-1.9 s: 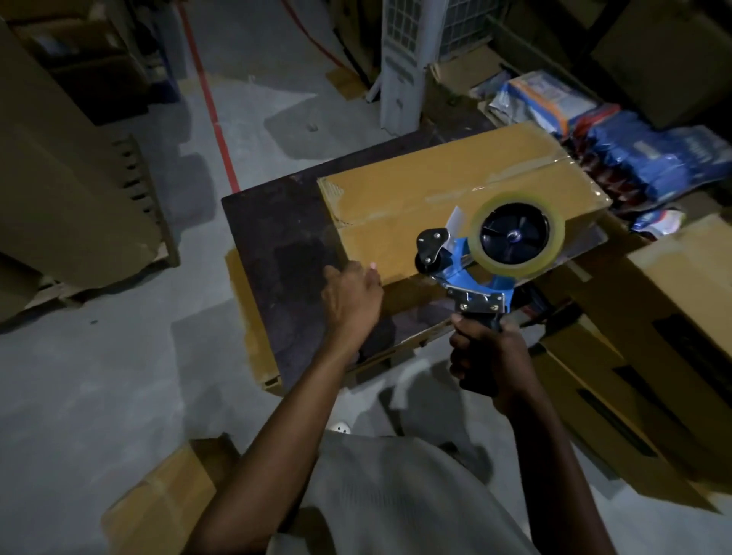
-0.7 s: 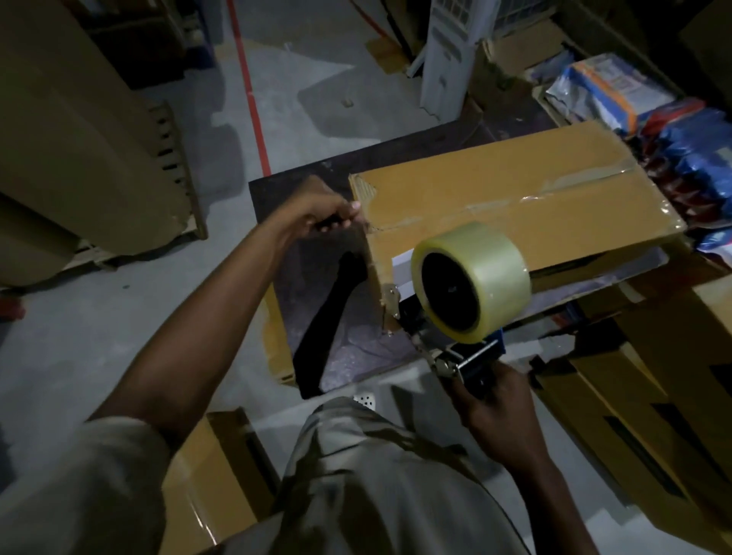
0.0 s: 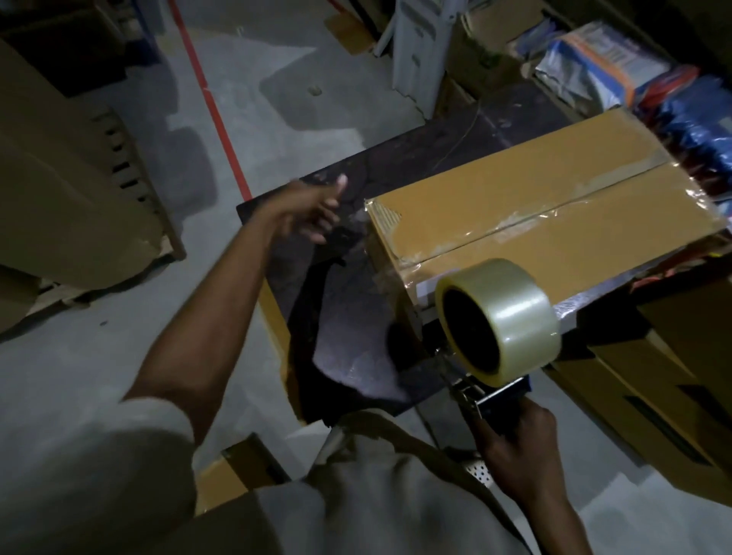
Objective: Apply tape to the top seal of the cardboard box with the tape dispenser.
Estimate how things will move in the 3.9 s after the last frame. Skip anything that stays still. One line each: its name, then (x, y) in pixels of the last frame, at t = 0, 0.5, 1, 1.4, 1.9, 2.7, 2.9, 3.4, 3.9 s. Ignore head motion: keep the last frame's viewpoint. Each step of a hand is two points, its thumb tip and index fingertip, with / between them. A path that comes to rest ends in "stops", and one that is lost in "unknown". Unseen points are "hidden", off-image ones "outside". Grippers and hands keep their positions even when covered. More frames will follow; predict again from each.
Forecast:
blue tape dispenser with tape roll: (485, 346) (490, 343) (460, 324) (456, 331) (455, 328) (495, 416) (496, 420) (477, 427) (536, 401)
brown cardboard box: (543, 215) (543, 215) (543, 215) (543, 215) (539, 217) (538, 221) (537, 223) (537, 227) (542, 234)
left hand: (350, 187)/(342, 215) (357, 186)/(349, 190) (367, 183)/(356, 185) (365, 208)/(357, 207) (392, 180)/(391, 201) (389, 176)/(381, 192) (387, 176)/(381, 193) (383, 173)/(379, 188) (458, 336)/(462, 314)
right hand: (466, 407)/(489, 439) (470, 402)/(488, 428) (450, 386)/(466, 403) (446, 389)/(469, 412) (442, 385)/(457, 405) (483, 478)/(500, 507) (488, 486)/(495, 512) (482, 491)/(491, 502) (532, 471)/(552, 461)

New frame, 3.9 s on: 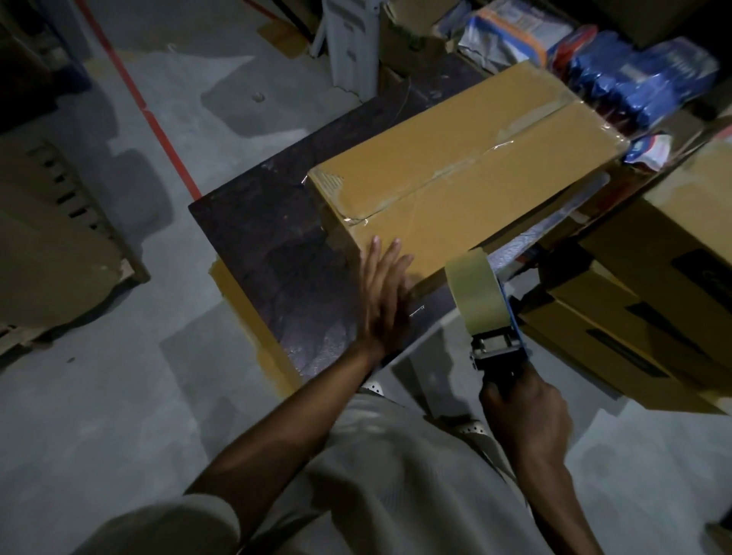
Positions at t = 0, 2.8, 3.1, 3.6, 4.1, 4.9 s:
blue tape dispenser with tape roll: (487, 320) (430, 258) (503, 259) (534, 226) (517, 154) (518, 121)
brown cardboard box: (467, 169) (478, 164) (500, 167) (490, 168) (424, 153) (391, 190)
left hand: (408, 273)/(411, 256) (385, 290)/(353, 266) (458, 297)/(456, 275) (473, 180)/(471, 171) (369, 137)/(339, 133) (364, 210)/(317, 242)
right hand: (492, 381)/(509, 371) (447, 295)/(450, 282) (519, 305)/(524, 287) (512, 278)/(513, 269) (479, 194)/(481, 200) (513, 173)/(517, 181)

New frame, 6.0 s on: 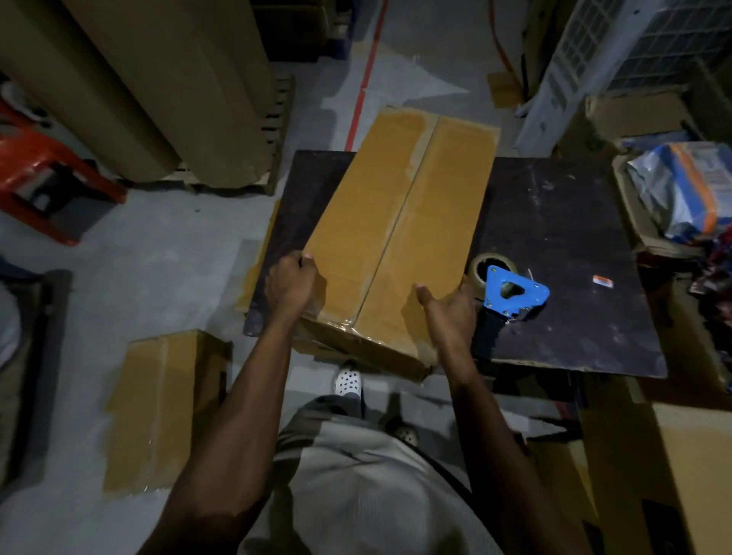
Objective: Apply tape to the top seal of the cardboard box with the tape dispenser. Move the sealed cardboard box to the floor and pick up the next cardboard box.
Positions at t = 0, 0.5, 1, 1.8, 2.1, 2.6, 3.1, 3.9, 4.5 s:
brown cardboard box: (400, 235) (255, 199) (110, 335) (178, 393) stops
brown cardboard box: (681, 481) (681, 481) (681, 481) (681, 481) (681, 481) (681, 481) (681, 481) outside outside
left hand: (304, 253)/(304, 260) (129, 300)/(130, 304) outside (33, 477)/(39, 473) (57, 460)/(58, 452) (197, 442)/(211, 437) outside outside outside
right hand: (418, 282)/(460, 275) (264, 274)/(305, 233) (8, 388)/(76, 337) (119, 457)/(108, 455) (85, 447)/(109, 428) (227, 453)/(244, 440) outside outside outside

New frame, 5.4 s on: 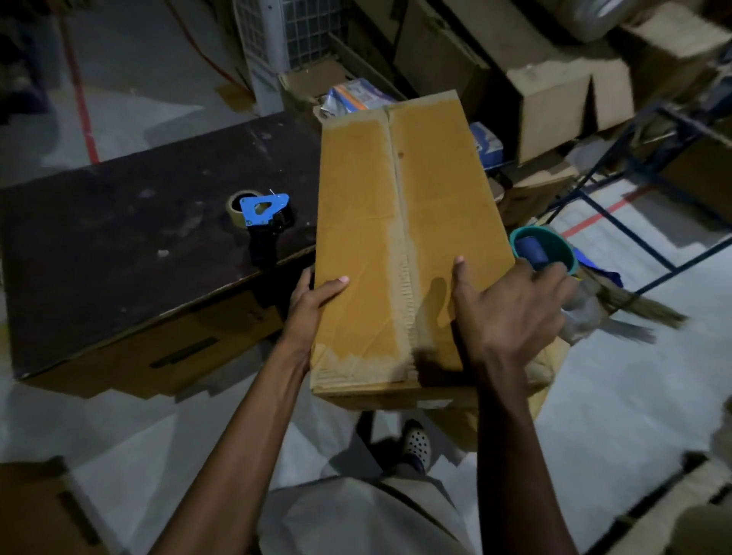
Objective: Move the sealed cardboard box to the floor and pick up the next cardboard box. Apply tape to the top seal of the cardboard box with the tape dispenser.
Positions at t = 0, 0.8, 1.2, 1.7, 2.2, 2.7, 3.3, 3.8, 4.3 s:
blue tape dispenser with tape roll: (261, 215) (261, 215) (261, 215) (263, 213) (239, 145) (172, 96) (86, 98) (25, 167) (24, 197)
brown cardboard box: (406, 240) (51, 184) (80, 190) (70, 182) (83, 185) stops
left hand: (346, 280)/(334, 264) outside (5, 219)/outside (102, 182)/(106, 169) (143, 153)/(147, 150) (94, 70)/(151, 122) (32, 148)/(31, 140) outside outside
right hand: (471, 254)/(520, 273) (94, 183)/(142, 186) (116, 183)/(153, 182) (236, 235)/(265, 234) (203, 163)/(208, 166) (138, 113)/(138, 110) (30, 140)/(59, 142) outside outside

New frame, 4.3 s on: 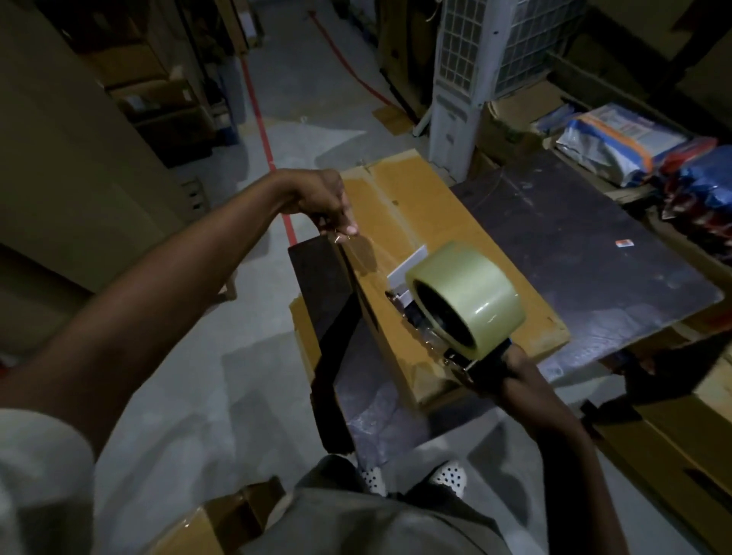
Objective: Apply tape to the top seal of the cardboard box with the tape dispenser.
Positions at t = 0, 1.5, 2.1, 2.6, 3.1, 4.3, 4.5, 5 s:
blue tape dispenser with tape roll: (455, 317) (415, 191) (407, 183) (415, 211) (430, 239) (454, 307) stops
brown cardboard box: (432, 263) (432, 263) (422, 264) (420, 276) (419, 287) (416, 287) (416, 288) (410, 282)
left hand: (352, 230)/(351, 230) (365, 169)/(369, 166) (369, 159)/(366, 179) (377, 160)/(374, 174) (382, 223)/(395, 203) (386, 229)/(406, 218) (391, 254)/(408, 231) (391, 252)/(405, 231)
right hand: (453, 374)/(448, 345) (391, 219)/(394, 219) (384, 204)/(386, 199) (396, 236)/(396, 231) (405, 269)/(405, 264) (425, 350)/(431, 354) (427, 352)/(433, 354) (428, 347)/(434, 345)

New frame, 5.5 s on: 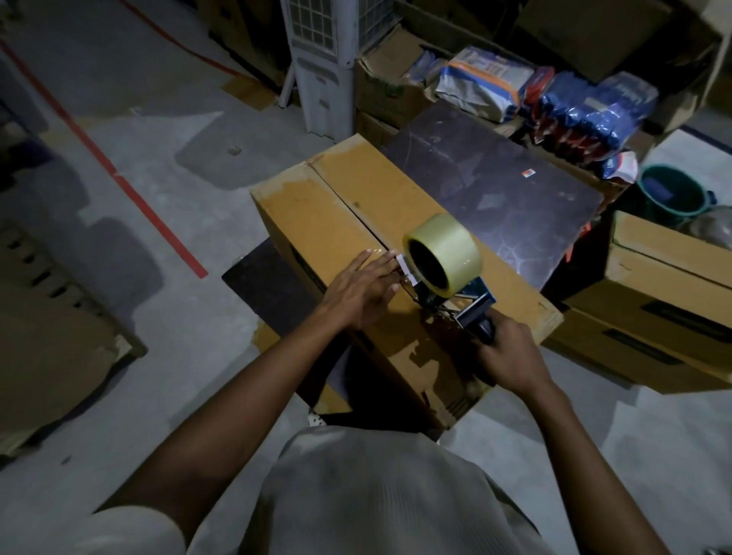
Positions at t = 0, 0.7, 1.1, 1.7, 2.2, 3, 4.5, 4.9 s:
blue tape dispenser with tape roll: (446, 277) (499, 319) (501, 320) (501, 323) (545, 367) (546, 376) (587, 431) (593, 487)
brown cardboard box: (395, 266) (395, 268) (394, 268) (394, 266) (398, 268) (423, 280) (469, 329) (492, 343)
left hand: (396, 283)/(402, 271) (412, 303)/(422, 271) (422, 303)/(435, 270) (425, 323)/(446, 294) (437, 317)/(447, 290) (466, 368)/(455, 328) (499, 391)/(481, 336) (544, 377)/(527, 334)
right hand: (468, 336)/(465, 319) (521, 379)/(527, 377) (521, 381)/(523, 375) (524, 389)/(525, 379) (565, 435)/(571, 430) (557, 447)/(571, 440) (586, 516)/(594, 525) outside

